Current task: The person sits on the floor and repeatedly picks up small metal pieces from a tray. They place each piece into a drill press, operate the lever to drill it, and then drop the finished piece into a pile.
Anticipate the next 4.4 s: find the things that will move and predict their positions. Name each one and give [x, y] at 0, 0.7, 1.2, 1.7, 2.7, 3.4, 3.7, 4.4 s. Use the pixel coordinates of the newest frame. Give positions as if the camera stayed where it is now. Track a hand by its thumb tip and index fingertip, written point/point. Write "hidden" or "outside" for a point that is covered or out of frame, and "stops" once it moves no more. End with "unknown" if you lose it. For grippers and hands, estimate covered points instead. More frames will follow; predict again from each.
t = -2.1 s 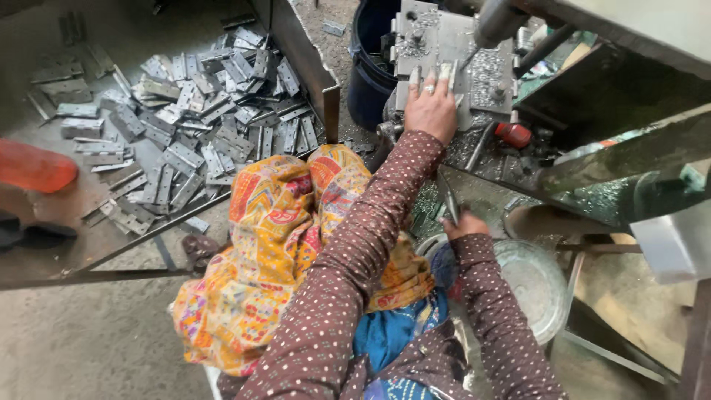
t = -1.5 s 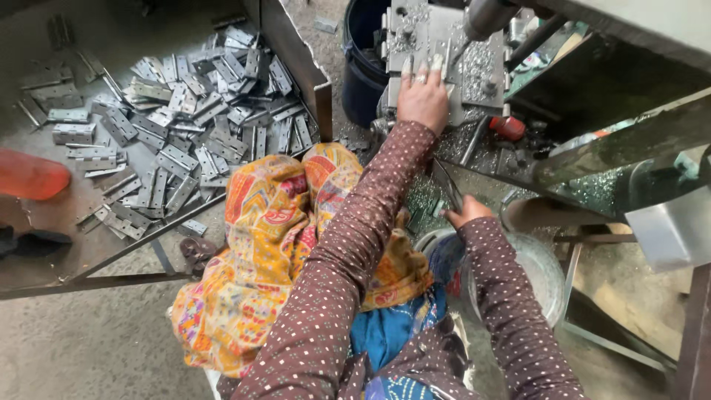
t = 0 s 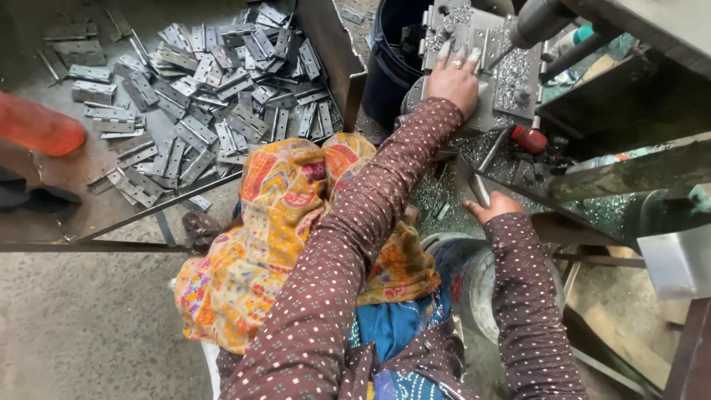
metal drill press lever: [480, 191] [468, 189] [472, 187] [483, 184] [466, 198] [477, 191] [466, 194] [481, 186]
steel hinge: hidden hidden [148, 156] [396, 46] [496, 35] [495, 32] [500, 21] [487, 67]
left hand: [479, 86]/[467, 90] [265, 93]/[254, 88] [151, 167]/[135, 152] [374, 76]/[378, 41] [480, 95]/[476, 92] [477, 88]/[474, 79] [479, 89]/[472, 89] [483, 103]/[481, 96]
right hand: [465, 205]/[488, 207] [459, 203]/[480, 216] [460, 202]/[481, 211] [470, 196]/[492, 199] [452, 216]/[467, 221] [465, 204]/[486, 208] [451, 215]/[468, 219] [474, 192]/[492, 193]

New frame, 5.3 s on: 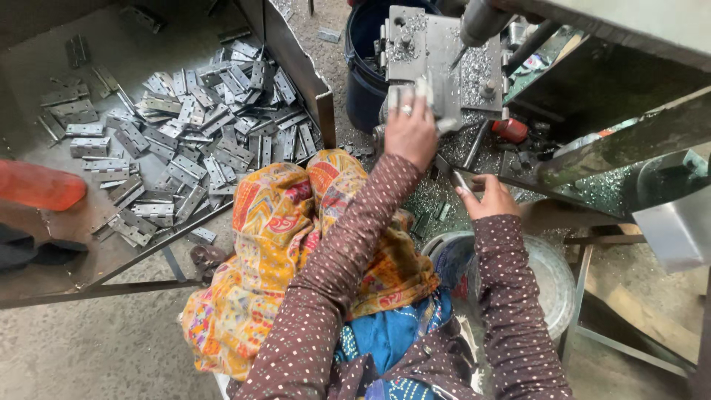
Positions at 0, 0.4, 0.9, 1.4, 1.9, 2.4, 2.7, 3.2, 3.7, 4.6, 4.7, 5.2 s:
steel hinge: [427, 93] [444, 82] [443, 81] [444, 72] [444, 58] [388, 88] hidden hidden hidden hidden hidden hidden
steel hinge: hidden hidden hidden hidden hidden hidden hidden [172, 185] [320, 89] [444, 59] stops
left hand: [436, 120]/[423, 99] [442, 108]/[440, 100] [440, 107]/[438, 101] [444, 99]/[441, 92] [444, 91]/[440, 95] [398, 109]/[398, 90] [190, 164]/[176, 161] [183, 192]/[149, 189] [330, 108]/[299, 73] [443, 134]/[438, 121] [443, 129]/[437, 116] [437, 151]/[433, 134]
right hand: [462, 189]/[480, 181] [455, 199]/[474, 193] [452, 213]/[472, 210] [455, 215]/[474, 213] [454, 211]/[475, 209] [448, 205]/[470, 208] [445, 210]/[470, 214] [445, 212]/[467, 218] [452, 205]/[476, 206] stops

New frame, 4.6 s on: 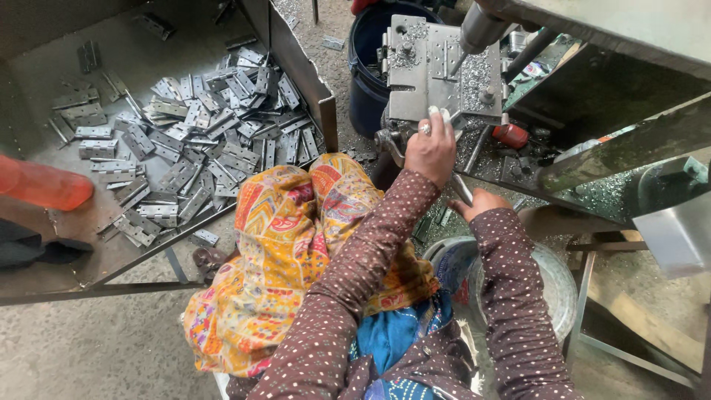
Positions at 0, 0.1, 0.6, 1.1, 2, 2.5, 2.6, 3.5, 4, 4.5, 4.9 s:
metal drill press lever: [462, 189] [462, 190] [462, 190] [462, 189] [465, 193] [457, 211] [465, 200] [457, 199] [462, 198] [462, 199] [452, 214]
steel hinge: [446, 60] [446, 60] [446, 60] [442, 51] [445, 50] [447, 50] [449, 43] hidden hidden hidden hidden
steel hinge: [450, 119] [448, 117] [439, 120] [442, 85] [446, 84] [446, 80] [448, 72] [436, 76] [443, 73] [445, 69] [445, 64]
left hand: [444, 136]/[439, 123] [444, 131]/[438, 119] [437, 153]/[434, 136] [442, 109]/[438, 109] [447, 111]/[443, 110] [445, 106]/[440, 105] [447, 102]/[443, 103] [441, 84]/[438, 93] [436, 113]/[442, 92] [440, 99]/[436, 93] [441, 96]/[435, 105]
right hand: [450, 203]/[474, 205] [451, 204]/[475, 204] [451, 205]/[476, 206] [451, 202]/[476, 203] [452, 206]/[477, 210] [447, 223]/[467, 226] [454, 216]/[476, 218] [447, 214]/[470, 215] [449, 212]/[474, 214] [449, 215]/[474, 219] [443, 227]/[460, 229]

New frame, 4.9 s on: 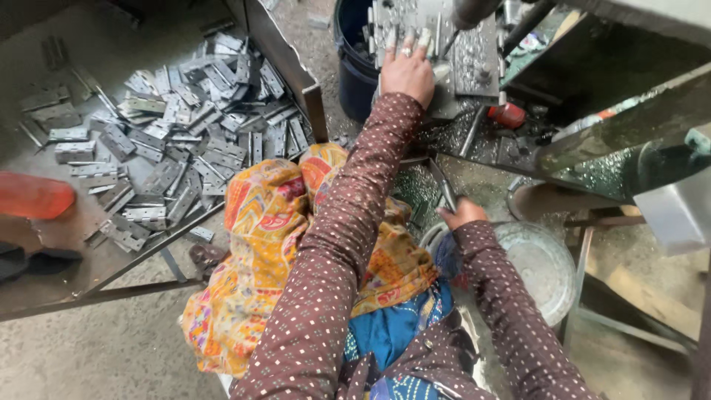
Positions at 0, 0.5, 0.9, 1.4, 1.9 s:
metal drill press lever: [448, 194] [455, 170] [454, 168] [455, 166] [446, 187]
steel hinge: hidden hidden [429, 75] [443, 80] [433, 55]
left hand: [431, 71]/[425, 81] [444, 138]/[447, 122] [441, 94]/[430, 80] [433, 108]/[431, 94] [432, 83]/[432, 76]
right hand: [439, 208]/[457, 209] [462, 172]/[483, 165] [460, 172]/[482, 164] [458, 172]/[478, 167] [436, 206]/[456, 200]

